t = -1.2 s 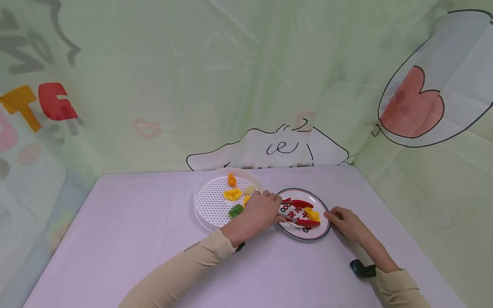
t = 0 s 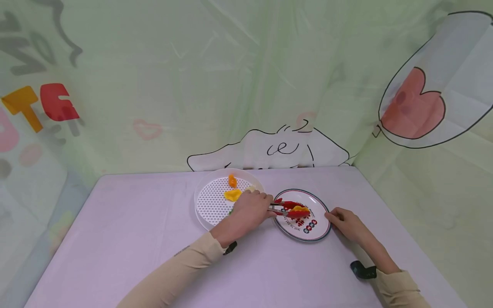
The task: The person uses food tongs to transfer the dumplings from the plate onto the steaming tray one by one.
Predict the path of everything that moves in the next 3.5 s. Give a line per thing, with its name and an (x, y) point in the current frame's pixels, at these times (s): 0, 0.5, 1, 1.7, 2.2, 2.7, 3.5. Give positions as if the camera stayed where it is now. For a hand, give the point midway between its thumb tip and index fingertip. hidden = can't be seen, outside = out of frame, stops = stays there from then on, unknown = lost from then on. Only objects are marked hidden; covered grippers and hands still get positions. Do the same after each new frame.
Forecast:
red-tipped metal food tongs: (280, 209) (270, 202) (237, 192) (205, 206) (201, 210) (202, 204) (273, 232)
yellow dumpling: (300, 209) (290, 202) (258, 189) (225, 203) (222, 207) stops
left hand: (283, 210) (272, 205) (241, 197) (208, 210) (205, 214) (207, 211) (278, 238)

